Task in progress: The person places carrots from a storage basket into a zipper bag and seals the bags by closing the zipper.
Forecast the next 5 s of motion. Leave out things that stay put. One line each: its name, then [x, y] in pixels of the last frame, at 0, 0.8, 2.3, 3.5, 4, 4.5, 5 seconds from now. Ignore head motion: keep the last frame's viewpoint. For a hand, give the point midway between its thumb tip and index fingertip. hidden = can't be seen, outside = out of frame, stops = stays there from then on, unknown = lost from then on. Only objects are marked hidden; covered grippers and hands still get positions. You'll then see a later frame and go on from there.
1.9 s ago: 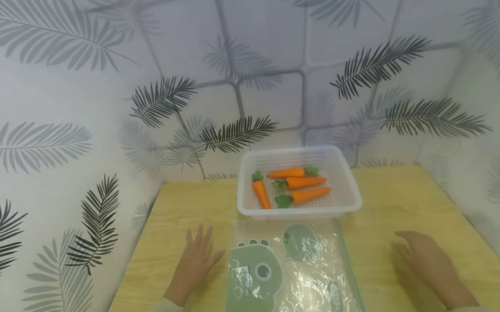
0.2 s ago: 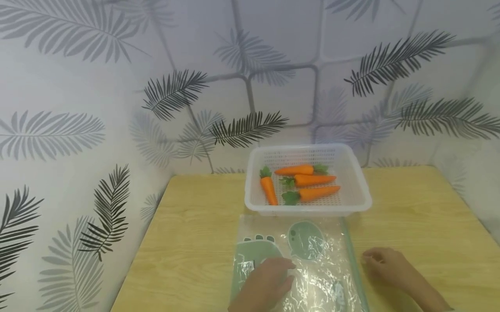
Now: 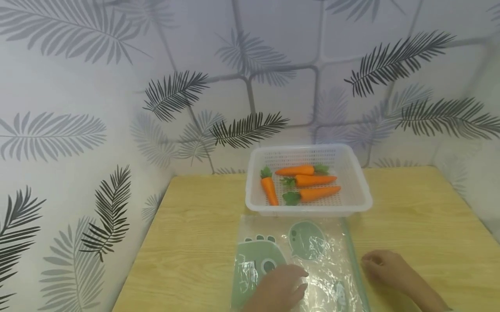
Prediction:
clear zipper bag with green dinosaur print: [298, 267] [291, 266] [279, 268] [272, 270] [254, 259] [229, 261] [209, 254]
left hand: [303, 269] [334, 261] [321, 255] [293, 245] [262, 234] [250, 235] [227, 226]
right hand: [355, 252] [345, 259] [330, 250] [324, 251] [312, 244] [294, 247] [313, 231]

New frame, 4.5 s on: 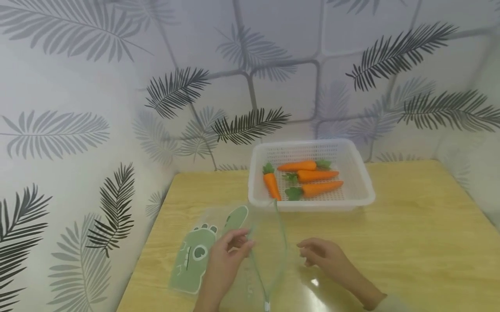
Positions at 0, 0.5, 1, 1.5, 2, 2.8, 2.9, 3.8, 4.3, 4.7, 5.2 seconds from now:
clear zipper bag with green dinosaur print: [233, 255] [214, 249] [206, 243] [202, 242] [203, 241] [204, 242] [204, 242] [205, 242] stops
orange toy carrot with green leaves: [317, 188] [317, 188] [317, 188] [317, 188] [309, 190] [318, 187] [318, 187] [314, 164] [293, 182] [272, 205] [251, 233]
left hand: [253, 229] [231, 221] [223, 214] [219, 213] [220, 213] [222, 213] [222, 214] [225, 213] [227, 212] stops
right hand: [297, 241] [316, 225] [314, 184] [300, 189] [304, 190] [303, 189] [303, 188] [305, 167] [293, 181] [277, 198] [256, 224]

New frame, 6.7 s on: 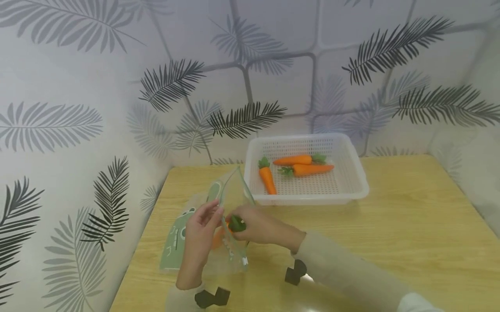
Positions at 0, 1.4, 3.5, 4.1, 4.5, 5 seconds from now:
orange toy carrot with green leaves: [223, 232] [212, 231] stops
orange toy carrot with green leaves: [309, 170] [309, 170] [312, 168] [290, 138] [263, 151] [241, 165]
left hand: [225, 201] [221, 201] [215, 198] [217, 199] stops
right hand: [233, 222] [289, 179] [295, 168] [289, 142] [269, 151] [246, 168]

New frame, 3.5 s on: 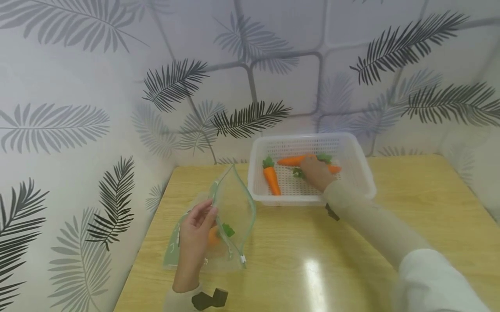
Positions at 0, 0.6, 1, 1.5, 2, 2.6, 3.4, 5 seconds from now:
orange toy carrot with green leaves: [318, 172] [297, 145] [269, 165] [247, 181] [239, 191] [217, 250] stops
right hand: [300, 168] [294, 143] [275, 154] [251, 172] [243, 178] [252, 173] [277, 163] [306, 155]

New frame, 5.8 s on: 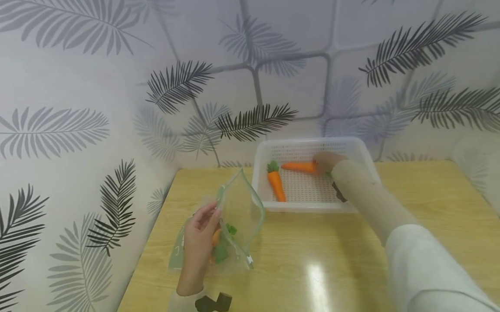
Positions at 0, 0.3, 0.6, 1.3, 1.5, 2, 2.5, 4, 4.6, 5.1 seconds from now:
orange toy carrot with green leaves: [308, 167] [307, 168] [308, 166] [311, 155] [313, 153] [306, 158] [292, 176] [255, 193] [250, 199] [247, 203]

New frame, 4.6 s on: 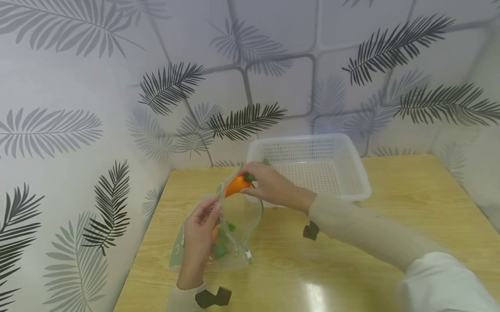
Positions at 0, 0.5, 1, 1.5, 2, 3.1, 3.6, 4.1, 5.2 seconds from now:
orange toy carrot with green leaves: [237, 185] [234, 188] [233, 218] stops
orange toy carrot with green leaves: [266, 164] [266, 164] [266, 164] [266, 164] [266, 164] [266, 164] [264, 173] [265, 171] [283, 164]
left hand: [224, 199] [224, 199] [224, 199] [219, 198] [215, 197] [214, 202] stops
right hand: [242, 182] [239, 185] [242, 186] [262, 176] [276, 168] [264, 172] [266, 173] [267, 169] [282, 152]

